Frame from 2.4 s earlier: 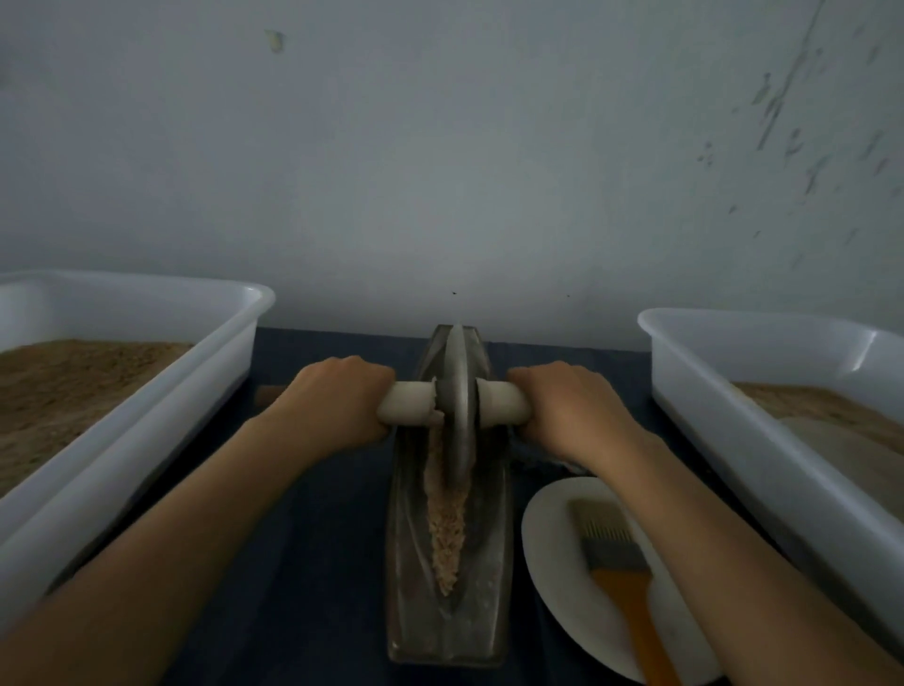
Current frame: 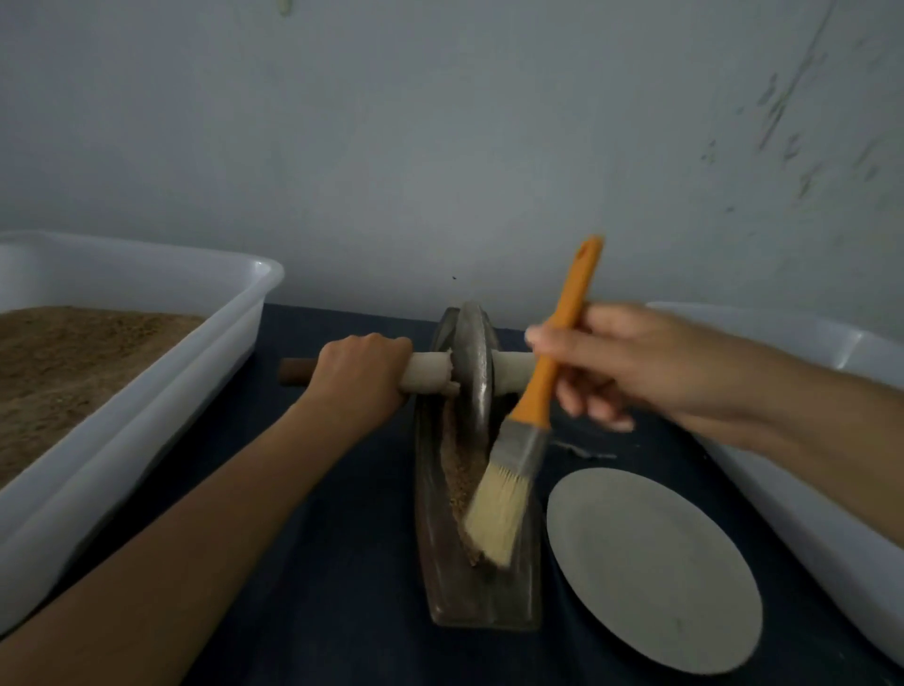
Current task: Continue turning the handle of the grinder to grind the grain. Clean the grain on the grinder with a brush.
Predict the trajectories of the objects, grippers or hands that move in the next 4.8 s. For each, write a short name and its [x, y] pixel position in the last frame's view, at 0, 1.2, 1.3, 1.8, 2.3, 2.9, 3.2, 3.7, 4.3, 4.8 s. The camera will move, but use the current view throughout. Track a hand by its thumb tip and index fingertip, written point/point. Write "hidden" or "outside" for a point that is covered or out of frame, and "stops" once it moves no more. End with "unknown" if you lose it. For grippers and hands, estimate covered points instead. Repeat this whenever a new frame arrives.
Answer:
metal grinding wheel with wrapped handles: hidden [476, 373] [476, 374] [476, 397] [461, 422] [464, 423] [463, 421] [460, 415] stops
orange-handled brush: hidden [531, 409] [550, 400] [641, 217] [498, 303] [500, 329] [537, 320] [774, 467] [647, 573] [647, 563]

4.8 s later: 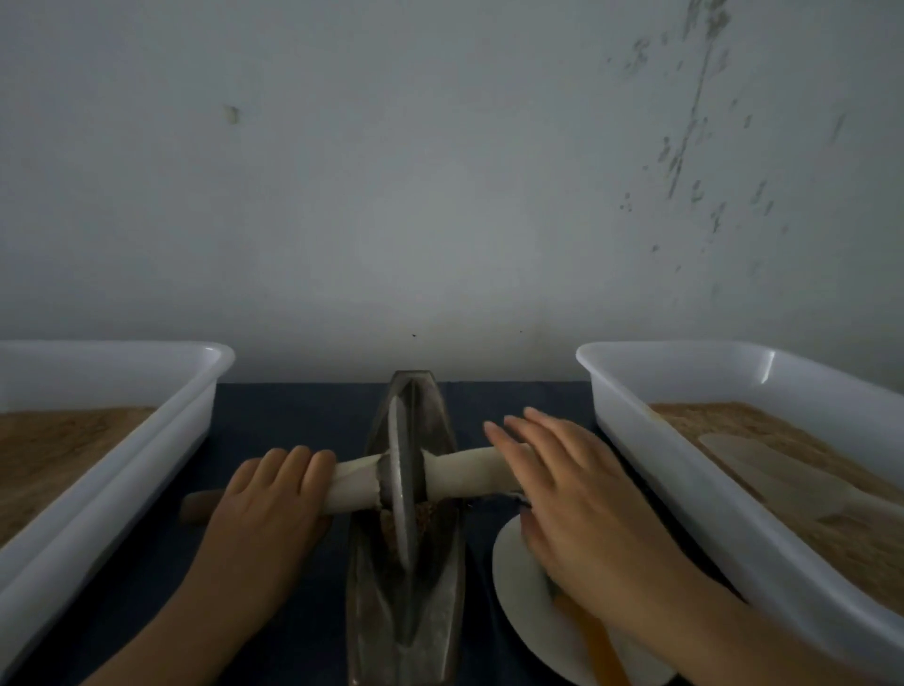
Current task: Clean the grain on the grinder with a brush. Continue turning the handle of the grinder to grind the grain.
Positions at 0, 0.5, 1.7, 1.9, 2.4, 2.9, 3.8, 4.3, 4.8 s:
metal grinding wheel with wrapped handles: [401, 478] [414, 429] [416, 424] [417, 419] [414, 492] [420, 420] [414, 452] [419, 428] [414, 482]
left hand: [310, 547]/[323, 484] [339, 465]/[345, 432] [340, 453]/[351, 415] [353, 436]/[361, 407] [337, 523]/[350, 486] [324, 459]/[345, 424] [348, 481]/[348, 453] [357, 441]/[364, 403] [344, 514]/[350, 480]
right hand: [527, 535]/[494, 440] [485, 450]/[477, 425] [477, 427]/[466, 403] [475, 421]/[467, 398] [485, 526]/[484, 503] [467, 427]/[464, 397] [470, 455]/[464, 430] [473, 436]/[467, 411] [488, 501]/[472, 474]

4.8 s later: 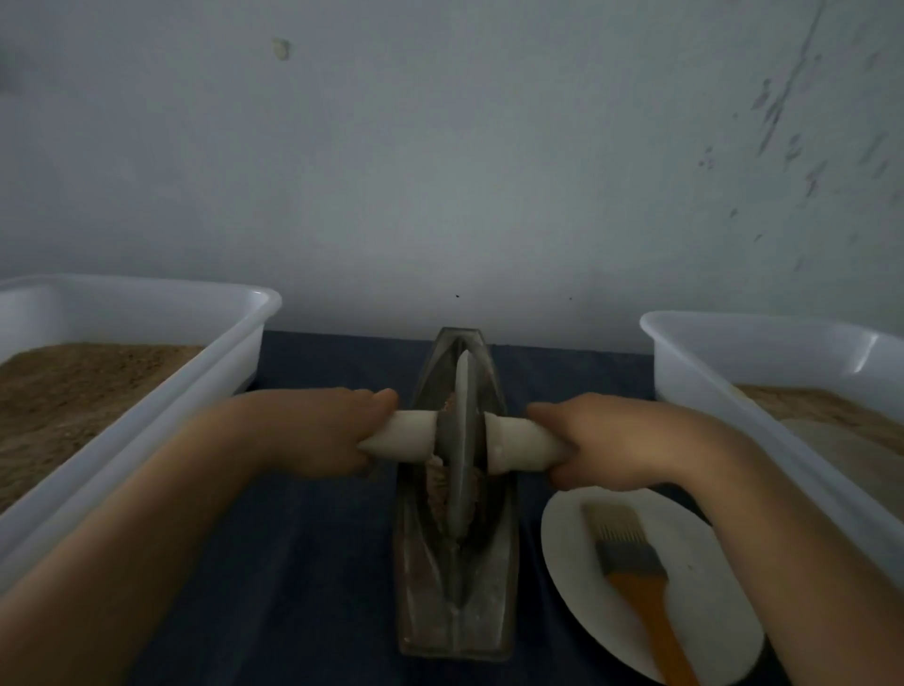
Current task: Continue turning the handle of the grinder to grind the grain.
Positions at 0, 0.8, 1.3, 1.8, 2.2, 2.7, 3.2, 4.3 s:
metal grinding wheel with wrapped handles: [462, 440] [463, 402] [462, 423] [461, 388] [460, 440] [462, 387] [462, 412] [462, 411]
left hand: [389, 465]/[396, 432] [399, 407]/[404, 371] [388, 450]/[395, 420] [399, 401]/[408, 362] [387, 465]/[398, 430] [395, 397]/[402, 362] [398, 426]/[407, 392] [401, 424]/[406, 390]
right hand: [541, 467]/[523, 437] [525, 413]/[521, 396] [529, 446]/[517, 418] [525, 401]/[515, 370] [541, 468]/[529, 443] [520, 398]/[515, 370] [528, 428]/[521, 405] [525, 429]/[518, 404]

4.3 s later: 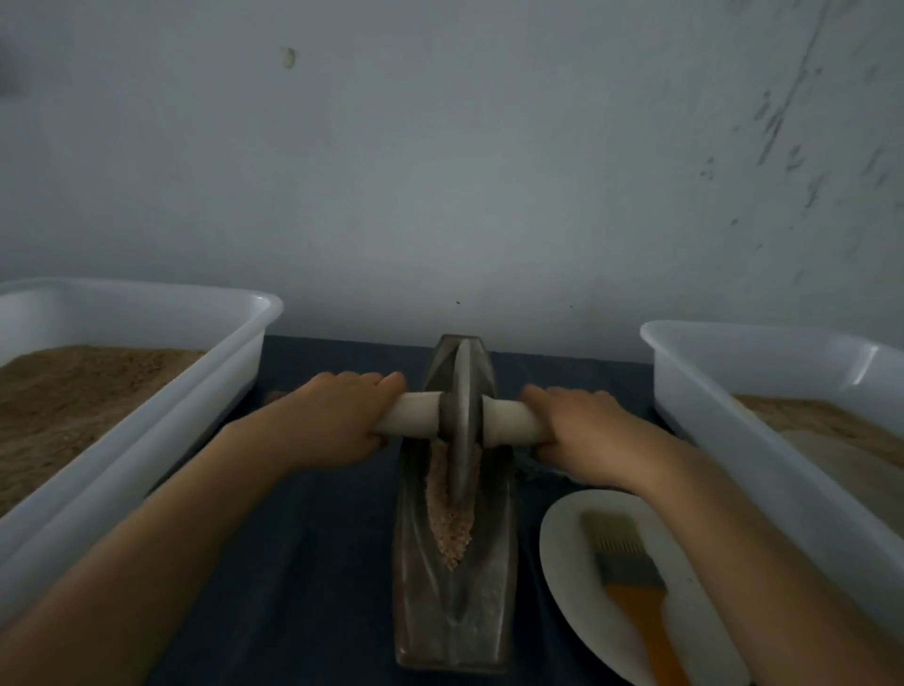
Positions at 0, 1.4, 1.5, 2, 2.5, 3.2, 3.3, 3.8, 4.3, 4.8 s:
metal grinding wheel with wrapped handles: [462, 419] [464, 455] [466, 455] [454, 382] [463, 440] [463, 388] [460, 391] [459, 457] [463, 398] [461, 444]
left hand: [401, 431]/[406, 397] [382, 480]/[394, 446] [380, 481]/[390, 449] [399, 391]/[405, 356] [388, 466]/[400, 431] [392, 395]/[407, 364] [397, 397]/[409, 365] [375, 490]/[391, 454] [399, 414]/[400, 380] [385, 469]/[400, 432]
right hand: [525, 437]/[518, 413] [542, 491]/[528, 466] [541, 495]/[528, 469] [523, 392]/[508, 363] [535, 473]/[527, 449] [523, 403]/[512, 373] [524, 405]/[514, 377] [537, 490]/[527, 465] [520, 406]/[511, 380] [533, 481]/[525, 458]

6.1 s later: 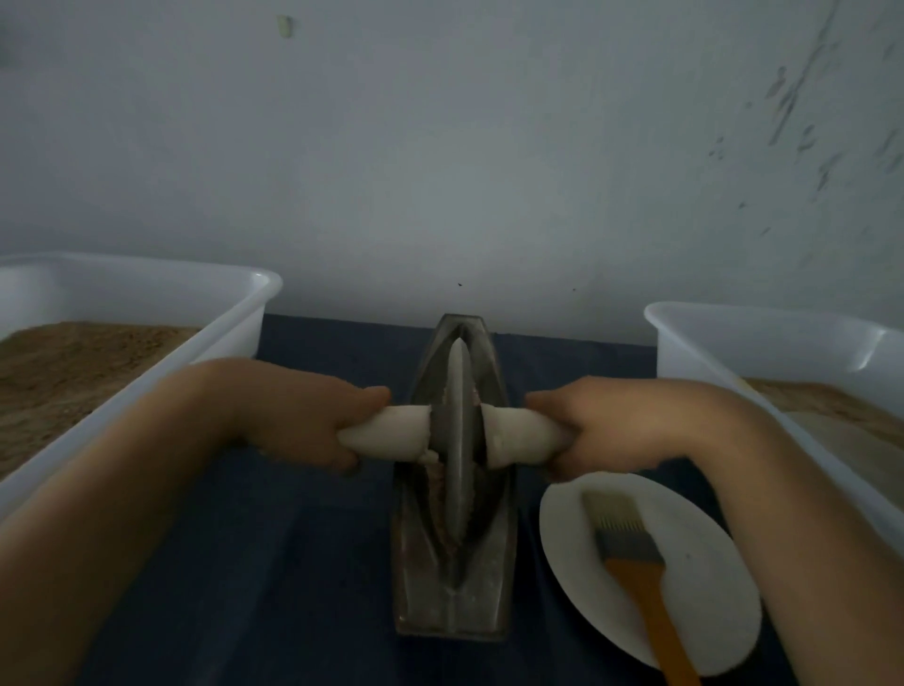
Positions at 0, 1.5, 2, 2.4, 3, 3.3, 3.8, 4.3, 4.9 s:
metal grinding wheel with wrapped handles: [458, 436] [459, 402] [463, 389] [460, 438] [462, 370] [465, 413] [459, 390] [464, 404] [460, 398]
left hand: [371, 471]/[389, 435] [383, 435]/[396, 399] [394, 395]/[400, 365] [368, 478]/[392, 444] [397, 376]/[401, 346] [386, 427]/[399, 392] [391, 402]/[397, 371] [393, 411]/[398, 376] [389, 430]/[395, 394]
right hand: [537, 472]/[535, 448] [527, 422]/[521, 397] [527, 404]/[522, 386] [538, 478]/[532, 451] [527, 381]/[517, 361] [538, 452]/[534, 430] [522, 401]/[522, 386] [533, 429]/[529, 409] [519, 406]/[518, 390]

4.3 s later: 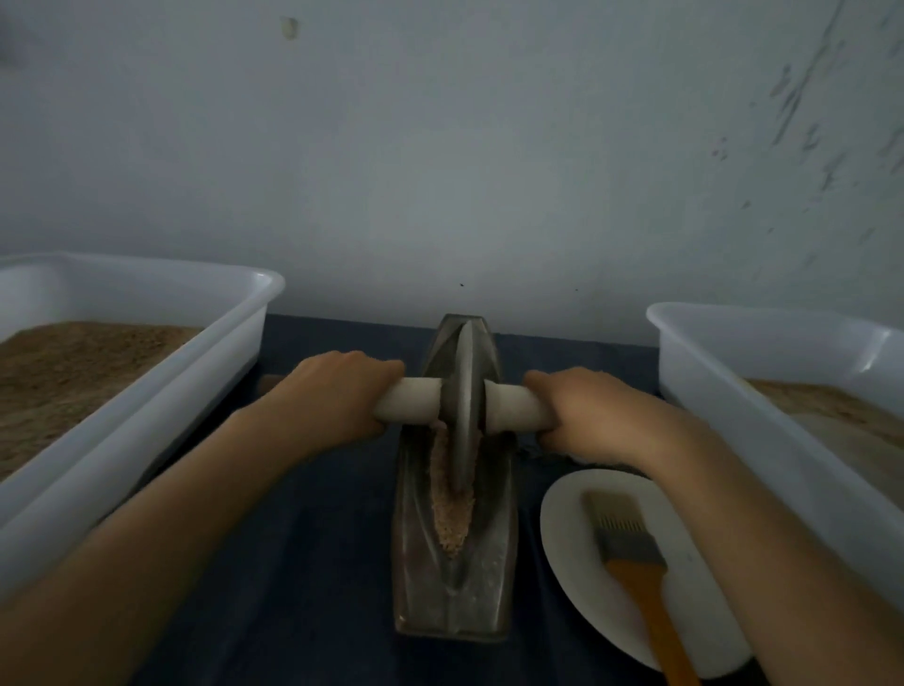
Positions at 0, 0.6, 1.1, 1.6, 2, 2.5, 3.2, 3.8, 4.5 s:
metal grinding wheel with wrapped handles: [465, 405] [461, 398] [465, 390] [460, 424] [464, 369] [465, 441] [464, 372] [457, 427] [462, 405]
left hand: [394, 411]/[400, 376] [390, 430]/[396, 394] [404, 396]/[408, 362] [379, 457]/[394, 421] [396, 373]/[404, 341] [379, 467]/[402, 432] [395, 376]/[405, 343] [372, 463]/[399, 425] [394, 415]/[403, 382]
right hand: [535, 430]/[530, 409] [520, 407]/[520, 390] [528, 404]/[525, 383] [538, 449]/[529, 427] [531, 383]/[522, 359] [544, 474]/[534, 452] [531, 383]/[522, 361] [538, 456]/[535, 437] [537, 433]/[529, 412]

